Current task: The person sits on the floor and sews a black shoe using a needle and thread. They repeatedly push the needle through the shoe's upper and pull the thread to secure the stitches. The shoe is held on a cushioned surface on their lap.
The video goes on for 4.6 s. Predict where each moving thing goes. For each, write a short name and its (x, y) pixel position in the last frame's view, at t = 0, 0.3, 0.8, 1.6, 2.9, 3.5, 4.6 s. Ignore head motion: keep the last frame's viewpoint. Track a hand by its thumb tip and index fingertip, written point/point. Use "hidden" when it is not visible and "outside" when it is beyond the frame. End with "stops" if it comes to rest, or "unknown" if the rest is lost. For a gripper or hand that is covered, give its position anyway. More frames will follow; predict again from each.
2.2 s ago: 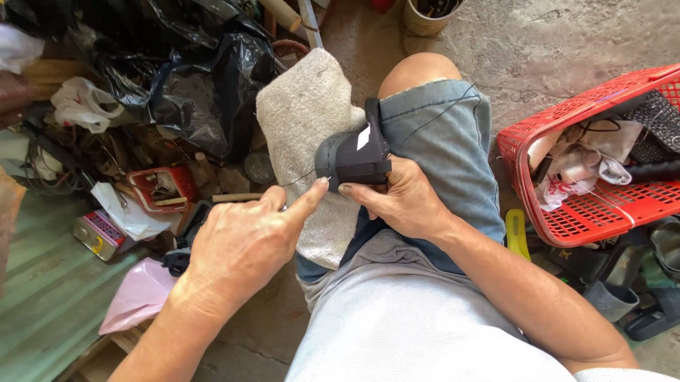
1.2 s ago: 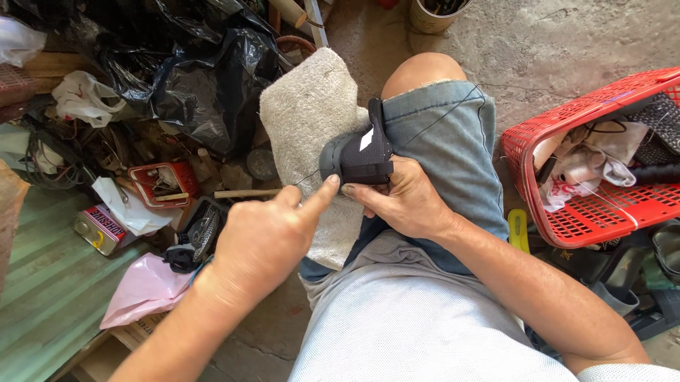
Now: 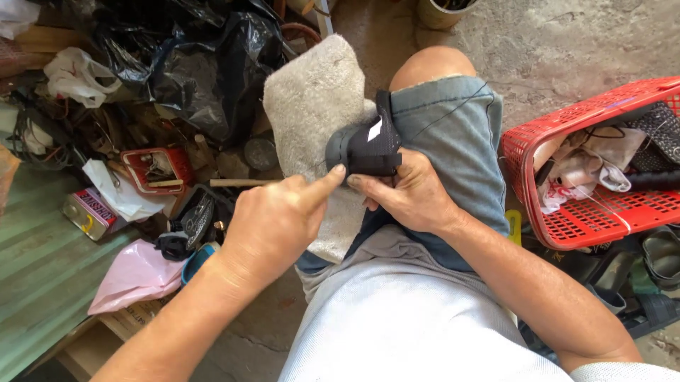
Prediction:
black shoe with grey sole: (363, 146) (364, 149) (365, 148) (367, 145) (339, 155) stops
sewing awl needle: (309, 191) (309, 192) (309, 193) hidden (280, 191) (283, 188) (297, 172)
left hand: (323, 198)/(339, 170) (318, 198)/(341, 170) (307, 199)/(338, 177) (320, 193)/(342, 174) (278, 199)/(268, 205) (281, 193)/(267, 208) (281, 173)/(283, 182)
right hand: (353, 181)/(360, 182) (354, 181)/(360, 181) (358, 181)/(352, 172) (360, 182)/(350, 166) (575, 167)/(578, 150) (491, 278)/(480, 276) (328, 169)/(319, 160)

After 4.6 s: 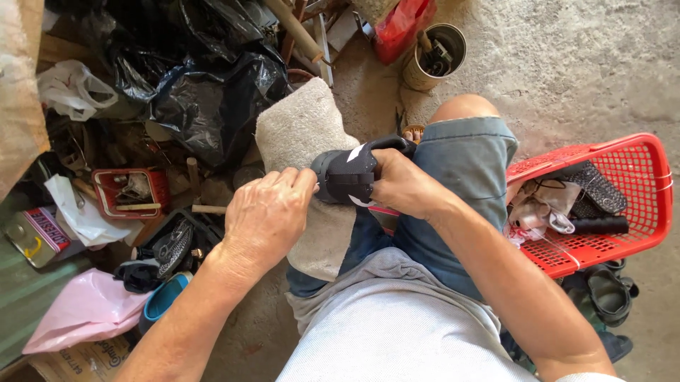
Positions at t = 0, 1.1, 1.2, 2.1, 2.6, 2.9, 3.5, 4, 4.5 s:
black shoe with grey sole: (348, 175) (358, 171) (373, 173) (379, 178) (373, 177) (372, 182) (368, 176) (393, 173) (393, 173)
sewing awl needle: (317, 186) (237, 213) (285, 213) (344, 209) (343, 209) (330, 257) (297, 246) (270, 237) hidden
black thread: hidden (304, 188) (314, 200) (349, 204) (345, 199) (335, 192) (344, 233) (329, 182) (327, 187)
left hand: (302, 186)/(302, 195) (271, 224)/(210, 239) (321, 226)/(269, 228) (354, 200)/(361, 190) (353, 197)/(358, 187) (359, 248)/(344, 261) (327, 282)/(287, 322) (282, 219)/(267, 241) (342, 279)/(341, 275)
right hand: (341, 187)/(333, 178) (402, 183)/(408, 185) (423, 175)/(431, 185) (377, 213)/(394, 136) (362, 207)/(376, 147) (362, 214)/(373, 160) (368, 208)/(383, 154) (451, 209)/(452, 203) (492, 161)/(502, 161)

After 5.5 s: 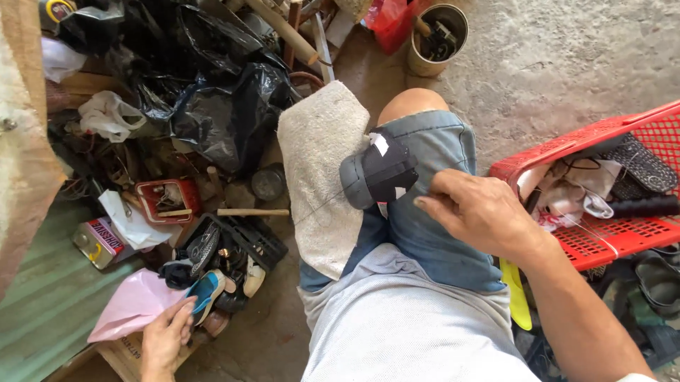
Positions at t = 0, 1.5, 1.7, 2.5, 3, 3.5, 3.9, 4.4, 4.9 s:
black shoe with grey sole: (378, 173) (378, 173) (378, 173) (350, 194) (380, 184) (366, 198) (347, 190) (351, 180) (353, 178)
sewing awl needle: hidden hidden hidden (283, 240) (339, 258) (237, 276) (264, 249) (304, 211) (311, 205)
black thread: (317, 209) (446, 173) (447, 178) (358, 180) (293, 181) stops
left hand: (193, 305)/(197, 297) (376, 211)/(380, 199) (375, 209)/(378, 197) (318, 213)/(306, 195) (317, 248)/(319, 238) (258, 256)/(256, 242) (247, 253)/(245, 220) (276, 242)/(293, 213) (281, 244)/(300, 210)
right hand: (421, 203)/(442, 200) (532, 118)/(531, 129) (519, 129)/(517, 140) (338, 199)/(344, 192) (381, 188)/(392, 182) (353, 197)/(359, 188) (327, 218)/(339, 215) (338, 204)/(335, 191) (341, 204)/(336, 191)

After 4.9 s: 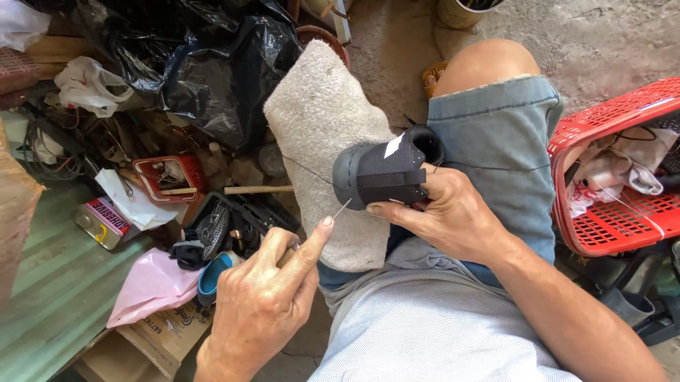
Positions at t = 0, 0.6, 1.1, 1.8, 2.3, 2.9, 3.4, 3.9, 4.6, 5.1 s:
black shoe with grey sole: (382, 172) (379, 176) (384, 185) (381, 182) (382, 178) (384, 177) (366, 187) (358, 198) (343, 208) (344, 224)
sewing awl needle: (337, 212) (336, 213) (348, 205) (308, 227) (326, 222) (334, 215) (320, 210) (294, 221) (292, 217) (301, 217)
black thread: (307, 170) (307, 170) (307, 170) (307, 170) (307, 170) (307, 170) (294, 172) (271, 187) (274, 186) (281, 192)
left hand: (304, 257)/(325, 222) (308, 263)/(330, 221) (303, 248)/(346, 210) (305, 236)/(347, 203) (330, 225)/(351, 197) (328, 230)/(357, 195) (297, 217)/(311, 205) (270, 240)/(279, 236) (270, 231)/(281, 224) (274, 228)/(288, 227)
right hand: (373, 210)/(367, 194) (371, 211)/(369, 204) (367, 214)/(385, 218) (366, 212)/(389, 221) (369, 209)/(386, 215) (372, 209)/(381, 210) (584, 173)/(576, 179) (464, 230)/(450, 203) (367, 216)/(378, 216) (390, 246)/(379, 232)

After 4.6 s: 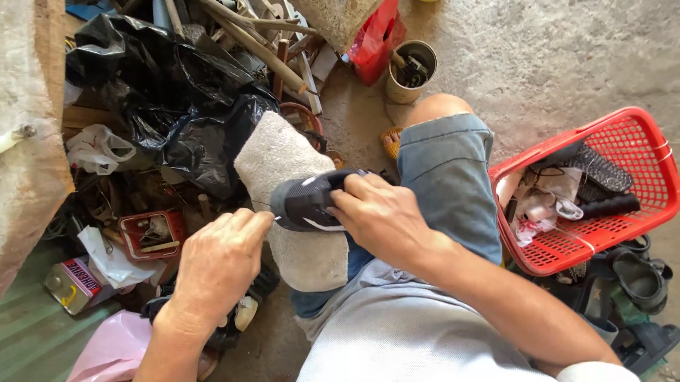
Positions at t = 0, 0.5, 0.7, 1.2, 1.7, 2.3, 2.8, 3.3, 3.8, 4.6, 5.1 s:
black shoe with grey sole: (317, 202) (322, 204) (326, 203) (337, 204) (334, 199) (338, 195) (340, 192) (337, 188) (347, 191) (346, 194) (331, 180)
sewing awl needle: (275, 218) (283, 217) (284, 217) (284, 217) (294, 210) hidden hidden (303, 193) (222, 236) (314, 209) (272, 246)
black thread: (260, 203) (258, 204) (264, 202) (234, 210) (277, 196) hidden hidden hidden (288, 201) (323, 206) (314, 222)
left hand: (257, 229)/(266, 223) (260, 228)/(272, 227) (262, 228)/(275, 227) (260, 226)/(274, 226) (273, 215)/(279, 220) (288, 208)/(291, 211) (295, 203)/(295, 209) (306, 198)/(283, 211) (262, 240)/(207, 240) (318, 204)/(321, 193) (313, 250)/(302, 295)
right hand: (337, 208)/(345, 208) (354, 220)/(345, 212) (345, 230)/(347, 224) (479, 265)/(469, 270) (334, 203)/(328, 206) (333, 198)/(328, 191) (330, 198)/(323, 190) (359, 195)/(350, 195) (386, 191)/(380, 190) (334, 222)/(326, 169) (308, 204)/(316, 156)

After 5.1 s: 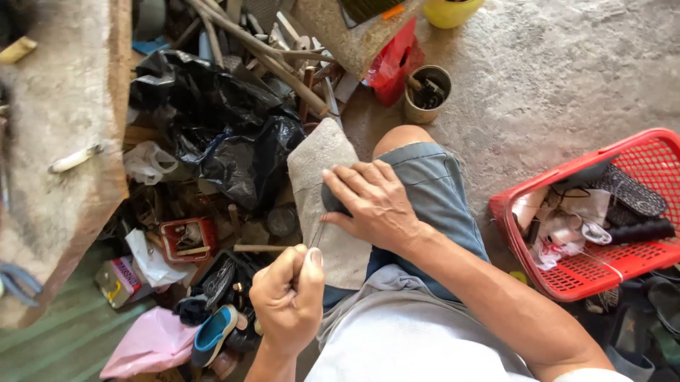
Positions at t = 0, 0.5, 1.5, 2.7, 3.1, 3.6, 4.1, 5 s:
black shoe with grey sole: (340, 197) (364, 204) stops
sewing awl needle: (283, 254) (239, 290) hidden (299, 226) (282, 243) (222, 296) (188, 327) hidden
black thread: (317, 233) (330, 244) (436, 185) (317, 192) (317, 191) (313, 234) (307, 238) (319, 229)
left hand: (314, 258)/(302, 298) (285, 276)/(269, 313) (317, 212)/(331, 204) (314, 219)/(304, 189) (311, 234)/(292, 186) (224, 308)/(229, 307) (199, 316)/(195, 314) (354, 234)/(367, 227)
right hand: (316, 218)/(324, 176) (362, 230)/(368, 171) (482, 185)/(478, 164) (404, 201)/(412, 208) (405, 195)/(416, 206) (472, 178)/(487, 192) (408, 202)/(408, 168) (463, 167)/(469, 186)

